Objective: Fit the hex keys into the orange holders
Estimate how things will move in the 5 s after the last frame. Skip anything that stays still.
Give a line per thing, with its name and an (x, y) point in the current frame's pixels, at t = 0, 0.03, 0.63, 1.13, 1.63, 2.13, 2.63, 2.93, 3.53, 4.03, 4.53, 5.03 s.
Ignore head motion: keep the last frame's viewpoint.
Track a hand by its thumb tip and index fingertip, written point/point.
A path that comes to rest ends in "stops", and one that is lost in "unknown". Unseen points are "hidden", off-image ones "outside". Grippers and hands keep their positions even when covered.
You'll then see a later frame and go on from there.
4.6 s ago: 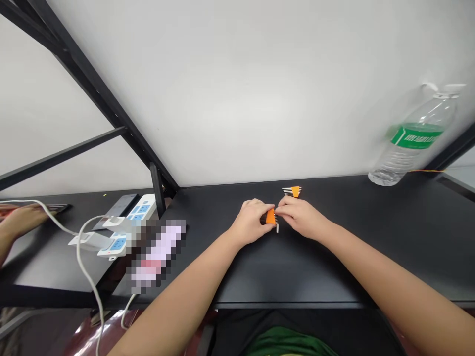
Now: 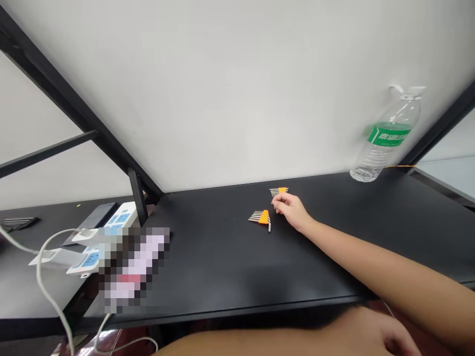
orange hex key holder: (263, 218) (263, 218) (262, 215) (239, 201) stops
orange hex key holder: (281, 191) (281, 191) (281, 196) (268, 209) (266, 209) (265, 207) (264, 212) stops
left hand: outside/(420, 355) outside/(420, 355) (262, 223)/(264, 213) (264, 223)/(272, 199) (273, 220)/(268, 207) (271, 215)/(267, 206) (269, 221)/(263, 218) (269, 222)/(260, 220) stops
right hand: (274, 201)/(274, 204) (274, 201)/(274, 204) (280, 201)/(276, 197) (267, 217)/(267, 206) (271, 204)/(271, 199) (270, 202)/(272, 205) (276, 199)/(280, 209) (283, 200)/(288, 209) (272, 213)/(271, 212) (286, 209)/(283, 208) (288, 209)/(286, 212) (285, 205)/(287, 207)

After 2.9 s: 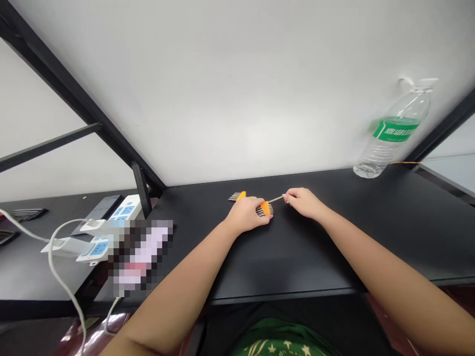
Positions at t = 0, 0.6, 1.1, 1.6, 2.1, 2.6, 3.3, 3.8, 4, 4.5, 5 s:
medium silver hex key: hidden hidden hidden hidden hidden (273, 209) (281, 202) hidden hidden hidden hidden
right hand: (285, 195)/(290, 205) (274, 208)/(273, 207) (287, 204)/(285, 203) (289, 204)/(287, 207) (287, 200)/(288, 203) (277, 211)/(273, 213) (289, 202)/(282, 202) (277, 211)/(274, 213) (274, 213)/(273, 211) (285, 207)/(282, 207) (289, 203)/(281, 202)

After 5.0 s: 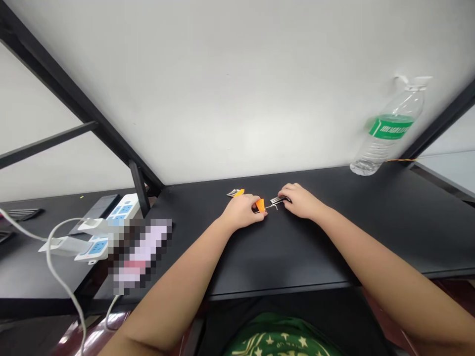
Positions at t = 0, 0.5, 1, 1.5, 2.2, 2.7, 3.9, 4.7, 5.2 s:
thin silver hex key: hidden hidden hidden (273, 210) (277, 209) (279, 208) (276, 199) stops
right hand: (286, 201)/(279, 199) (276, 209)/(273, 210) (283, 203)/(278, 201) (282, 204)/(283, 209) (283, 213)/(281, 217) (289, 215)/(290, 218) (283, 200)/(284, 204) (283, 201)/(282, 202) (285, 198)/(278, 195)

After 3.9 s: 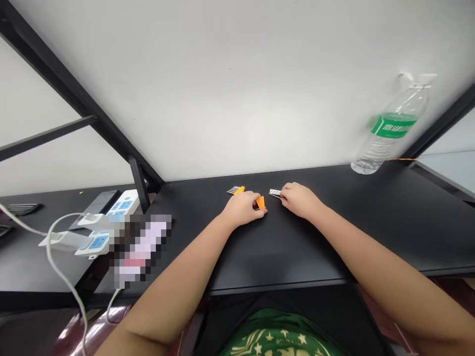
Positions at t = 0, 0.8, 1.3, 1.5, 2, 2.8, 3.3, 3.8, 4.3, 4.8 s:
small silver hex key: hidden hidden hidden hidden (270, 203) (268, 205) (267, 205) (276, 196) hidden hidden
left hand: (265, 211)/(258, 208) (266, 211)/(259, 207) (266, 211)/(259, 207) (266, 210)/(260, 206) (267, 209)/(264, 203) (262, 210)/(257, 205) (258, 210)/(253, 206) (260, 206)/(261, 195) (260, 205)/(264, 192) (259, 203)/(260, 189)
right hand: (284, 197)/(284, 201) (283, 198)/(283, 199) (285, 196)/(278, 193) (274, 204)/(271, 207) (273, 208)/(274, 212) (277, 205)/(275, 207) (278, 206)/(277, 211) (285, 196)/(279, 195) (273, 205)/(273, 211) (279, 200)/(276, 192)

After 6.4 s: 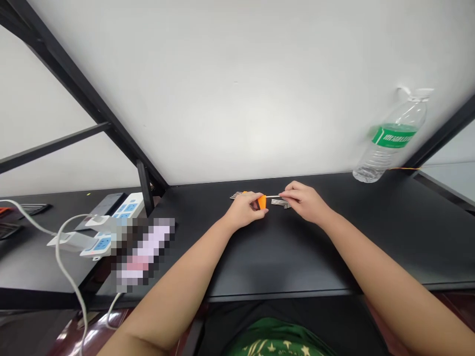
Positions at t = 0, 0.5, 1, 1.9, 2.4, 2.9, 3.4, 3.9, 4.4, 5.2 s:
large silver hex key: hidden hidden (289, 200) (274, 202) hidden hidden hidden hidden hidden hidden
medium silver hex key: hidden hidden hidden hidden hidden (290, 199) (276, 201) (273, 203) (272, 206) hidden
left hand: (266, 212)/(267, 203) (271, 214)/(271, 209) (269, 213)/(267, 205) (273, 217)/(267, 214) (273, 216)/(270, 210) (272, 215)/(268, 209) (271, 213)/(267, 205) (272, 216)/(265, 212) (273, 216)/(267, 213) (273, 216)/(269, 208)
right hand: (287, 197)/(278, 199) (288, 195)/(286, 197) (299, 202)/(294, 201) (279, 207)/(275, 201) (281, 201)/(280, 201) (299, 204)/(297, 205) (286, 201)/(282, 204) (283, 203)/(275, 205) (277, 209)/(275, 210) (286, 203)/(287, 204)

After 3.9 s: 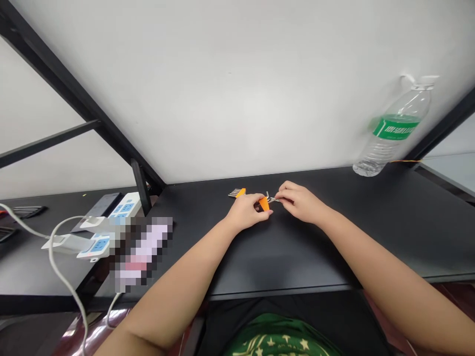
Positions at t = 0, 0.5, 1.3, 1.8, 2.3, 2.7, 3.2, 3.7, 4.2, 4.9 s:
medium silver hex key: hidden hidden hidden (288, 199) (274, 200) (274, 202) hidden hidden hidden hidden
thin silver hex key: hidden hidden hidden hidden hidden hidden hidden (287, 202) (281, 198) (273, 201)
left hand: (271, 213)/(264, 208) (272, 213)/(266, 210) (272, 213)/(268, 205) (271, 212)/(267, 202) (271, 211)/(267, 202) (272, 213)/(267, 209) (271, 211)/(268, 200) (270, 209)/(267, 196) stops
right hand: (282, 199)/(274, 202) (276, 205)/(275, 207) (286, 199)/(287, 200) (298, 204)/(293, 202) (283, 201)/(274, 203) (280, 204)/(271, 207) (287, 199)/(286, 203) (297, 207)/(297, 207) (290, 202)/(289, 204) (283, 200)/(281, 207)

